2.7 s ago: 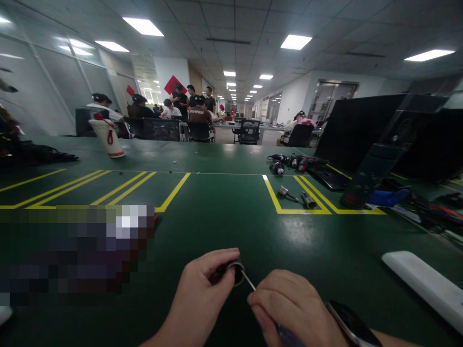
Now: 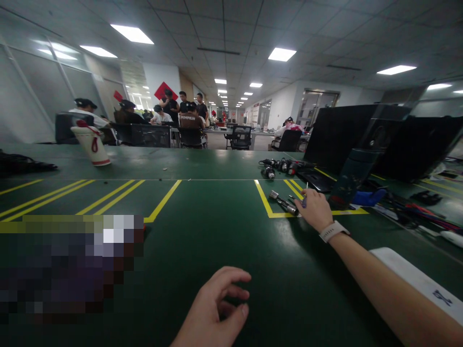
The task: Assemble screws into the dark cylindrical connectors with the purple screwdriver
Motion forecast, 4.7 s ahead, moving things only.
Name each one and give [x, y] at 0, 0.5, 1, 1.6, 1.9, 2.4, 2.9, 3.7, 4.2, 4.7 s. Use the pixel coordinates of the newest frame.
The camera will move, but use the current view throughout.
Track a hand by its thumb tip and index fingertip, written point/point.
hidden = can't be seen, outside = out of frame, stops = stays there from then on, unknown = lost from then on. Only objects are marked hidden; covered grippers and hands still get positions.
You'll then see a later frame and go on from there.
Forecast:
purple screwdriver: [305, 200] [304, 201] [286, 214] [257, 274] [262, 268] [265, 264] [255, 287] [296, 205] [309, 220] [258, 295]
dark cylindrical connector: [301, 202] [303, 202] [278, 218] [241, 272] [244, 265] [234, 267] [229, 262] [230, 265] [228, 262] [223, 264]
left hand: [246, 308]/[254, 283] [245, 309]/[254, 285] [242, 298]/[256, 281] [230, 298]/[248, 275] [227, 297]/[249, 279] [219, 281]/[240, 274] [227, 271]/[229, 251] [225, 272]/[231, 255] [222, 268]/[230, 254] [223, 269]/[229, 251]
right hand: [296, 200]/[299, 195] [301, 200]/[303, 198] [276, 216]/[279, 216] [240, 288]/[241, 273] [249, 275]/[244, 265] [252, 265]/[245, 264] [245, 291]/[234, 286] [292, 204]/[286, 199] [307, 220]/[305, 219] [256, 299]/[243, 302]

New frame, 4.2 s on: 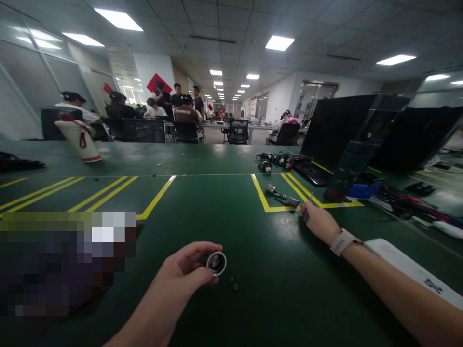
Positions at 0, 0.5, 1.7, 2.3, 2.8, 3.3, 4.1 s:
purple screwdriver: [305, 214] [251, 290] [277, 264] [277, 301] [256, 328] [252, 331] [275, 270]
dark cylindrical connector: [216, 262] [212, 261] [218, 271] [220, 274] [217, 282] [218, 283] [218, 278]
left hand: [214, 266]/[222, 251] [214, 266]/[222, 248] [220, 278]/[226, 254] [226, 278]/[227, 255] [221, 279]/[226, 266] [221, 282]/[226, 270] [221, 275]/[228, 259]
right hand: [303, 214]/[300, 212] [249, 294]/[237, 298] [261, 272]/[261, 279] [260, 297]/[251, 305] [257, 321]/[245, 342] [251, 325]/outside [262, 270]/[263, 284]

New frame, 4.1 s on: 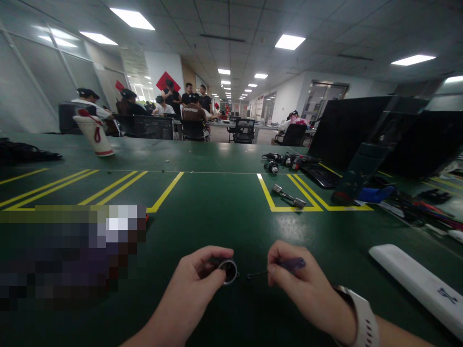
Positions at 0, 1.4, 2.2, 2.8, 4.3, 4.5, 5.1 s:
purple screwdriver: [284, 266] [279, 270] [286, 255] [287, 295] [278, 272] [274, 274] [282, 258]
dark cylindrical connector: [227, 271] [228, 273] [228, 270] [229, 271] [223, 262] [223, 263] [225, 259]
left hand: [230, 268]/[236, 254] [231, 269]/[235, 256] [231, 269]/[236, 254] [234, 271]/[236, 252] [225, 257]/[230, 245] [225, 257]/[230, 246] [228, 261]/[230, 242]
right hand: [271, 265]/[271, 279] [266, 272]/[267, 284] [268, 264]/[262, 272] [272, 294]/[251, 289] [262, 271]/[253, 283] [260, 273]/[252, 287] [270, 257]/[260, 266]

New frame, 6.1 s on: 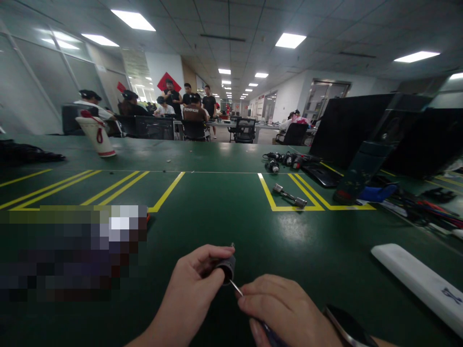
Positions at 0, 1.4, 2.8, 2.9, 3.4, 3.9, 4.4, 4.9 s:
purple screwdriver: [260, 322] [258, 214] [259, 213] [260, 213] [259, 215] stops
dark cylindrical connector: [225, 270] [225, 207] stops
left hand: [228, 271]/[236, 258] [232, 212]/[230, 199] [235, 217]/[232, 205] stops
right hand: [258, 313]/[235, 311] [246, 210]/[242, 214] [248, 209]/[245, 216] [248, 211]/[244, 216] [247, 210]/[244, 217] stops

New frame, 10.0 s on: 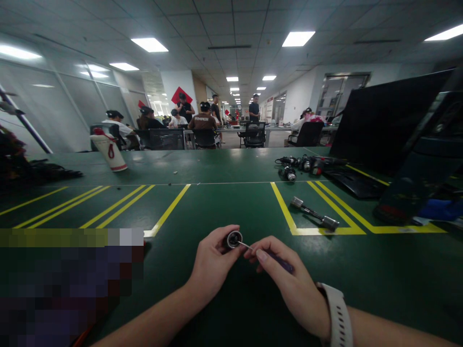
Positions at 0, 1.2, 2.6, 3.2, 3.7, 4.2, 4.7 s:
purple screwdriver: [273, 258] [279, 266] [276, 267] [276, 265] [275, 266] [278, 268] [278, 269]
dark cylindrical connector: [234, 239] [234, 248] [236, 250] [233, 248] [235, 247] stops
left hand: [243, 247]/[240, 229] [237, 253]/[246, 237] [242, 254]/[249, 242] [233, 244]/[249, 234] [235, 254]/[247, 232] [239, 256]/[251, 242] [237, 256]/[250, 241]
right hand: [257, 250]/[248, 255] [264, 253]/[259, 272] [262, 257]/[255, 271] [261, 253]/[254, 268] [261, 255]/[256, 269] stops

